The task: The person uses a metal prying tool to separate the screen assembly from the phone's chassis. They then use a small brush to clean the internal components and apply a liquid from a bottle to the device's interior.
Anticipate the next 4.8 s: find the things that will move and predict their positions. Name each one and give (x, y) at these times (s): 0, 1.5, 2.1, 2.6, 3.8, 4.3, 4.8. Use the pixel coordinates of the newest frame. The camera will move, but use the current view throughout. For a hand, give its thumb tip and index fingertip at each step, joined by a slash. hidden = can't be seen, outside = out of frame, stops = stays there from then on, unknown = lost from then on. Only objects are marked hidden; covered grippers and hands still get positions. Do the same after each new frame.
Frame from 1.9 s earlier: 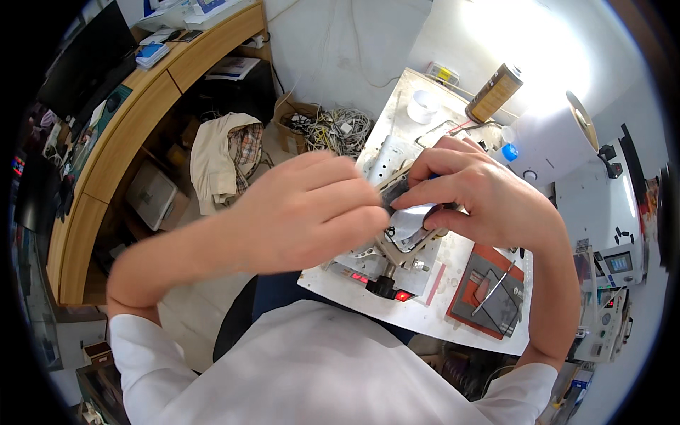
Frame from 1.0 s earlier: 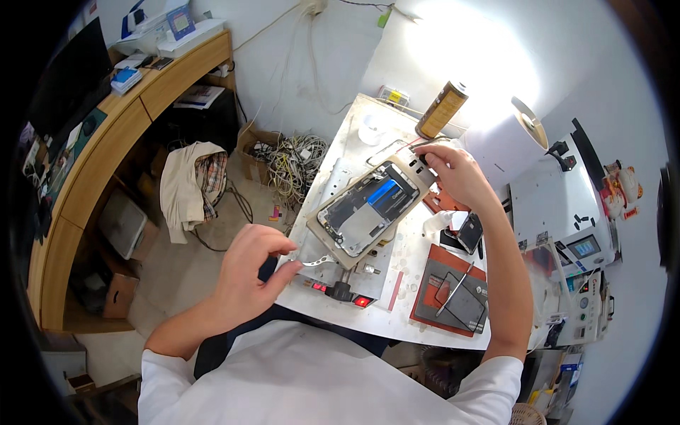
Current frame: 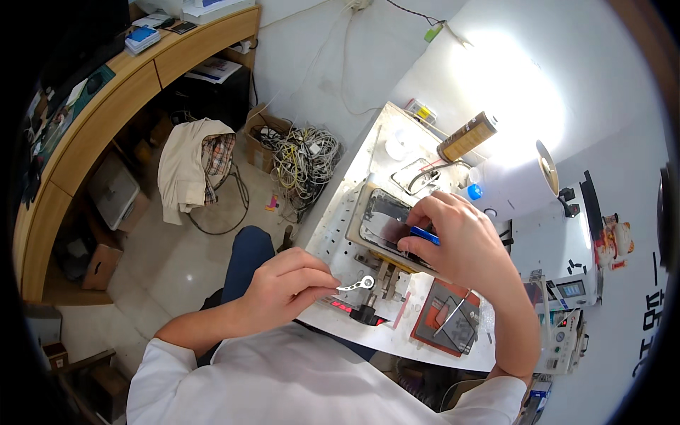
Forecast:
metal prying blade with blue and black handle: (410, 232) (398, 231) (393, 230) (393, 240) stops
small clear squeeze bottle: hidden hidden hidden hidden (406, 222) (402, 220) (506, 208)
left hand: (330, 292)/(333, 283) (336, 213)/(344, 200) (381, 197)/(387, 178) (374, 192)/(374, 177) (383, 195)/(380, 188) stops
right hand: (405, 244)/(418, 226) (391, 229)/(399, 220) (388, 232)/(400, 222) (498, 209)/(502, 195) (425, 233)/(413, 202) (421, 233)/(407, 200) (497, 211)/(507, 198)

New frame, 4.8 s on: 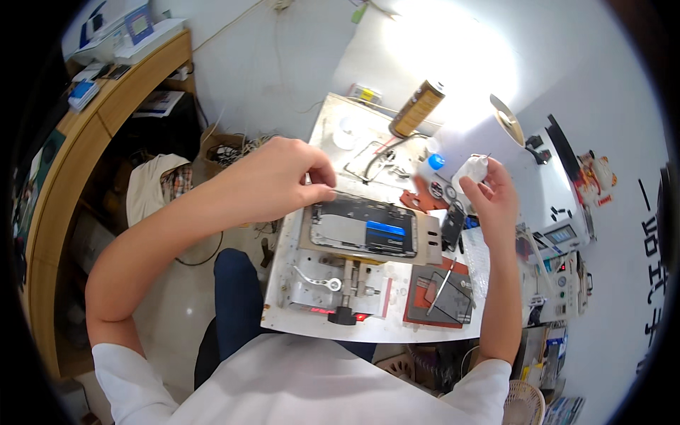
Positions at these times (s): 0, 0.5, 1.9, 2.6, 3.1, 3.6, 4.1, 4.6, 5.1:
metal prying blade with blue and black handle: (369, 234) (369, 234) (370, 220) (378, 216) (377, 215) (377, 220) (375, 223) stops
small clear squeeze bottle: (470, 173) (439, 197) hidden hidden hidden hidden hidden hidden hidden
right hand: (460, 179)/(469, 162) (438, 204)/(445, 192) (354, 224)/(361, 214) (358, 222)/(364, 211) (358, 221)/(364, 210) (363, 225)/(371, 212) stops

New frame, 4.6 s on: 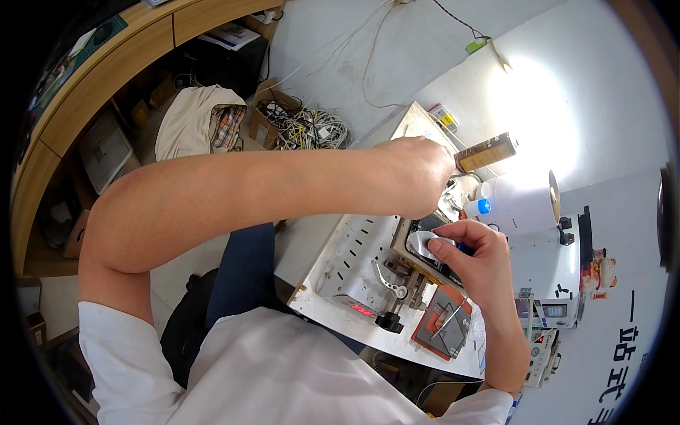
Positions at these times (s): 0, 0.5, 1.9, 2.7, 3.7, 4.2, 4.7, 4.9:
metal prying blade with blue and black handle: (442, 244) (444, 246) (438, 307) (428, 299) (449, 312) (459, 318) stops
left hand: (426, 205)/(413, 194) (427, 204)/(412, 194) (283, 190)/(284, 187) (226, 217)/(232, 218) unknown
right hand: (429, 244)/(435, 236) (431, 243)/(437, 236) (458, 288)/(461, 285) (433, 325)/(443, 324) (468, 335)/(472, 334) (473, 344)/(486, 346) (492, 352)/(500, 349) (500, 346)/(507, 341)

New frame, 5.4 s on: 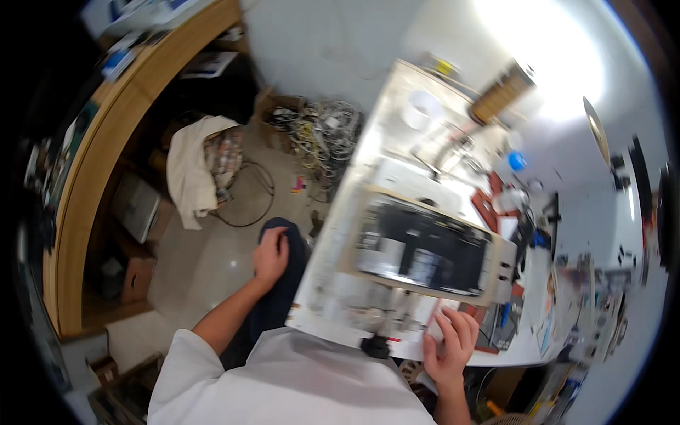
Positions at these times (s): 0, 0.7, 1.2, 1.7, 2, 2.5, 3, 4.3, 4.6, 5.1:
small thin blade with black grip: (427, 266) (427, 266) (431, 269) (415, 240) (404, 229) (390, 236) (388, 238) (386, 232) stops
right hand: (427, 336)/(438, 317) (432, 336)/(442, 324) (432, 292)/(455, 262) (430, 244)/(427, 224) (414, 222)/(426, 219) (401, 236)/(417, 235) (401, 241)/(408, 231) (404, 239)/(415, 236) (404, 243)/(415, 239) (402, 244)/(415, 242)

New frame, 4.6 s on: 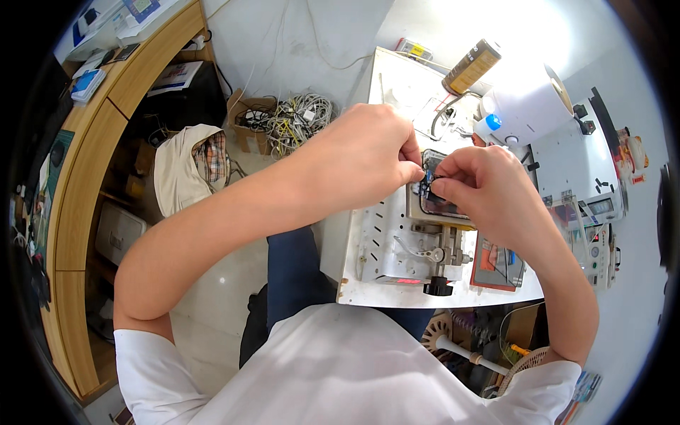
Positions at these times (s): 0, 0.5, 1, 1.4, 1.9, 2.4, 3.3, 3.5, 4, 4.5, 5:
small thin blade with black grip: (429, 178) (429, 180) (427, 187) (417, 190) (402, 182) (402, 193) (394, 195) (408, 198) (428, 203) (438, 205) (446, 209)
left hand: (414, 175)/(405, 165) (406, 179)/(392, 174) (404, 188)/(385, 189) (400, 202)/(378, 203) (394, 183)/(378, 174) (401, 221)/(408, 208) (408, 230)/(432, 220) (417, 231)/(440, 222) (441, 229)/(460, 225) (449, 233)/(468, 223) (452, 236)/(469, 224)
right hand: (441, 190)/(444, 188) (440, 191)/(445, 190) (440, 195)/(447, 192) (435, 200)/(442, 193) (431, 187)/(432, 175) (433, 196)/(429, 184) (435, 199)/(432, 189) (442, 202)/(440, 192) (458, 213)/(455, 201) (472, 212)/(466, 196) (481, 213)/(472, 202)

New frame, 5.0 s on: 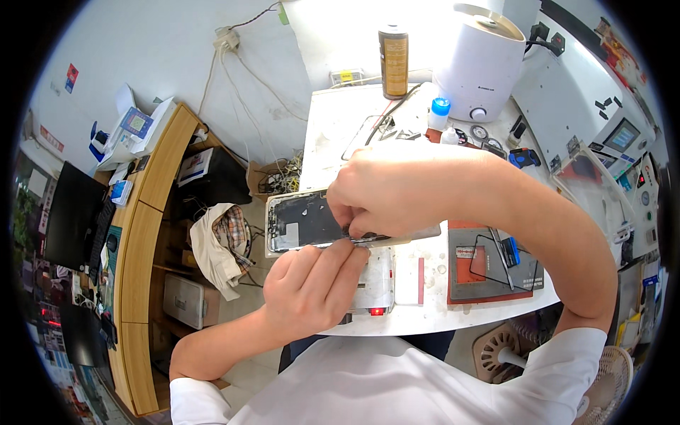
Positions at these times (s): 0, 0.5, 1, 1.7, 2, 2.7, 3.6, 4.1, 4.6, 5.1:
rotating metal clamp plate with phone: (338, 223) (338, 223) (338, 223) (338, 223) (338, 223) (338, 223) (362, 207) (357, 214) (329, 236) (329, 236)
small thin blade with black grip: (352, 235) (354, 234) (358, 232) (367, 230) (365, 231) (339, 123) (460, 198) (456, 258) (428, 231) (398, 205)
left hand: (339, 263)/(351, 248) (343, 263)/(355, 245) (349, 260)/(361, 243) (359, 258)/(372, 243) (361, 257)/(371, 245) (273, 220)/(260, 196) (283, 277)/(276, 263) (299, 307)/(290, 298) (290, 273)/(280, 268) (328, 166)/(330, 140)
right hand: (364, 232)/(361, 222) (369, 230)/(365, 223) (375, 229)/(369, 223) (383, 230)/(376, 224) (377, 228)/(369, 224) (352, 127)/(356, 122) (465, 191)/(460, 191) (462, 251)/(455, 250) (397, 344)/(388, 337) (409, 207)/(400, 199)

